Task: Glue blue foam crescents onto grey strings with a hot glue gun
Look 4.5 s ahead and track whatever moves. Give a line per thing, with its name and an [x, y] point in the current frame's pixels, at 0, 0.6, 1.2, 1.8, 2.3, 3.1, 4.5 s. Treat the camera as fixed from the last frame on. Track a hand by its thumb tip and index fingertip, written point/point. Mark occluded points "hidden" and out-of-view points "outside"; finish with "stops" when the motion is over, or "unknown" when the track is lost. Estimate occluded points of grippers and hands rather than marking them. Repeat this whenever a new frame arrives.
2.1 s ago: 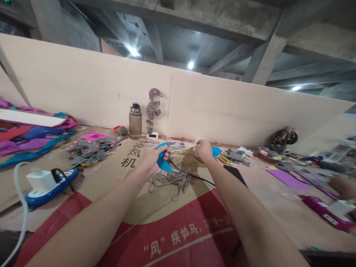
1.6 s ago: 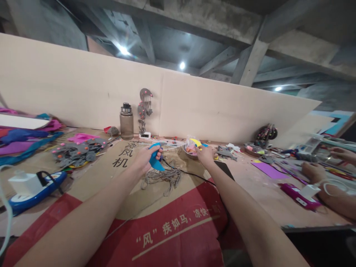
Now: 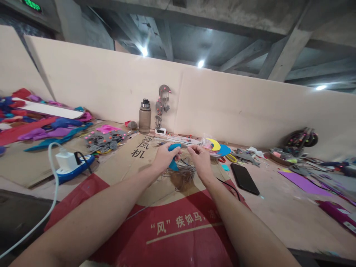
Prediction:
blue foam crescent: [174, 159] [172, 162] [174, 162] [175, 167] [176, 167] [178, 166] [176, 163]
grey string: [184, 148] [184, 146] [188, 148] [189, 152] [190, 152] [191, 152] [190, 146]
left hand: [182, 148]/[179, 151] [180, 147]/[179, 148] [182, 148]/[181, 149] [185, 153]/[185, 154] [187, 154]/[186, 156] [189, 153]/[186, 154] [186, 149]/[183, 151]
right hand: [188, 147]/[187, 150] [190, 146]/[189, 147] [199, 143]/[193, 151] [197, 143]/[192, 149] [200, 143]/[194, 149] [204, 142]/[197, 145] [198, 143]/[198, 141]

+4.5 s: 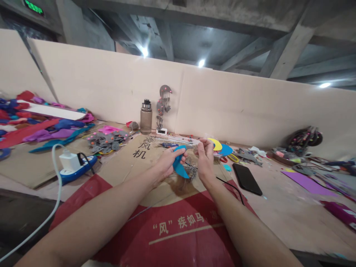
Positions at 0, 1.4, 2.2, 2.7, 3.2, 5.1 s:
right hand: [199, 143]/[199, 141] [194, 146]/[194, 144] [195, 146]/[192, 142] [193, 146]/[193, 142] [199, 143]/[194, 148] unknown

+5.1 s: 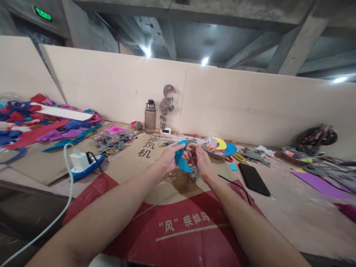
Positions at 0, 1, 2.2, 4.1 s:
blue foam crescent: [181, 159] [181, 151] [201, 134] [167, 108]
grey string: [191, 149] [188, 148] [186, 150] [176, 146]
left hand: [187, 145]/[187, 146] [185, 141]/[183, 140] [184, 145]/[184, 142] [159, 125]/[157, 126]

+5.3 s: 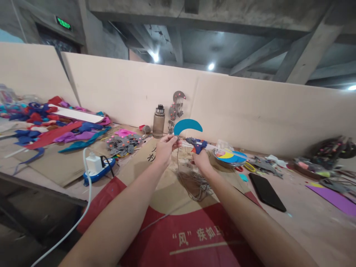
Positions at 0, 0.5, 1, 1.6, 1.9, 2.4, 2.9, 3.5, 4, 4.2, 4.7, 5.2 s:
blue foam crescent: [187, 124] [191, 132] [196, 135] [196, 135] [195, 134] [195, 134] [196, 135] [196, 135] [192, 132] [190, 130] [199, 140] [205, 141]
blue hot glue gun: [197, 144] [210, 152] [206, 152] [205, 152] [206, 152] [205, 152] [205, 152] [204, 152] [209, 152] [204, 154] [194, 161] [194, 161]
grey string: [178, 153] [177, 160] [178, 163] [177, 164] [177, 163] [177, 163] [178, 164] [178, 164] [178, 162] [177, 160] [189, 152] [192, 155]
left hand: [178, 136]/[177, 137] [182, 142]/[181, 143] [187, 144]/[185, 146] [186, 144]/[185, 146] [186, 144]/[185, 146] [185, 144]/[185, 147] [185, 144]/[185, 147] [185, 144]/[185, 146] [182, 142]/[181, 144] [180, 140]/[180, 142] [187, 146]/[189, 146] [193, 148]/[193, 152]
right hand: [192, 154]/[194, 148] [202, 158]/[201, 157] [200, 159]/[201, 157] [200, 159]/[201, 155] [200, 159]/[201, 156] [201, 159]/[201, 157] [200, 159]/[200, 156] [200, 159]/[200, 157] [203, 158]/[203, 158] [198, 158]/[200, 160] [195, 153]/[197, 153] [195, 150]/[195, 151]

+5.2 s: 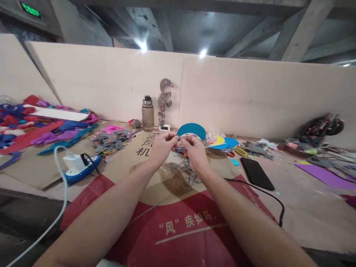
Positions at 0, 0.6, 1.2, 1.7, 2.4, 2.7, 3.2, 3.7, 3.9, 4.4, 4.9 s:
blue foam crescent: [192, 128] [195, 128] [200, 131] [185, 126] [169, 122] [163, 119] [165, 117] [159, 116] stops
blue hot glue gun: [181, 151] [181, 151] [181, 151] [181, 151] [181, 151] [181, 151] [188, 145] [194, 132] [188, 135] stops
grey string: [179, 144] [182, 144] [183, 150] [186, 150] [180, 145] [178, 145] [179, 150] [173, 148] stops
left hand: [179, 137]/[180, 141] [183, 139]/[182, 141] [185, 142]/[184, 146] [187, 143]/[187, 146] [178, 137]/[176, 139] [172, 133]/[172, 135] [174, 132]/[173, 134] [169, 131]/[169, 133] stops
right hand: [182, 139]/[182, 140] [186, 138]/[184, 140] [187, 140]/[187, 141] [187, 142]/[188, 144] [182, 147]/[185, 143] [187, 143]/[187, 149] [188, 153]/[191, 149] [187, 140]/[189, 136] [184, 143]/[186, 138] stops

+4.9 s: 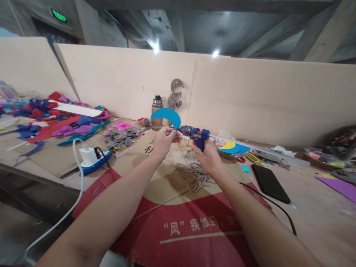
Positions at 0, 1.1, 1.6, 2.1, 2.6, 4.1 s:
blue foam crescent: [169, 113] [168, 114] [174, 117] [183, 121] [183, 121] [202, 131]
blue hot glue gun: [197, 136] [198, 136] [194, 144] [191, 152] stops
grey string: [180, 149] [180, 149] [182, 149] [186, 144] [189, 144] [189, 147]
left hand: [177, 130]/[176, 133] [177, 130]/[176, 133] [181, 134]/[181, 136] [183, 137]/[184, 138] [188, 138]/[187, 141] [190, 142]/[192, 146]
right hand: [193, 144]/[193, 138] [193, 145]/[193, 139] [192, 151]/[194, 152] [187, 140]/[189, 138] [193, 139]/[193, 141] [193, 143]/[191, 144]

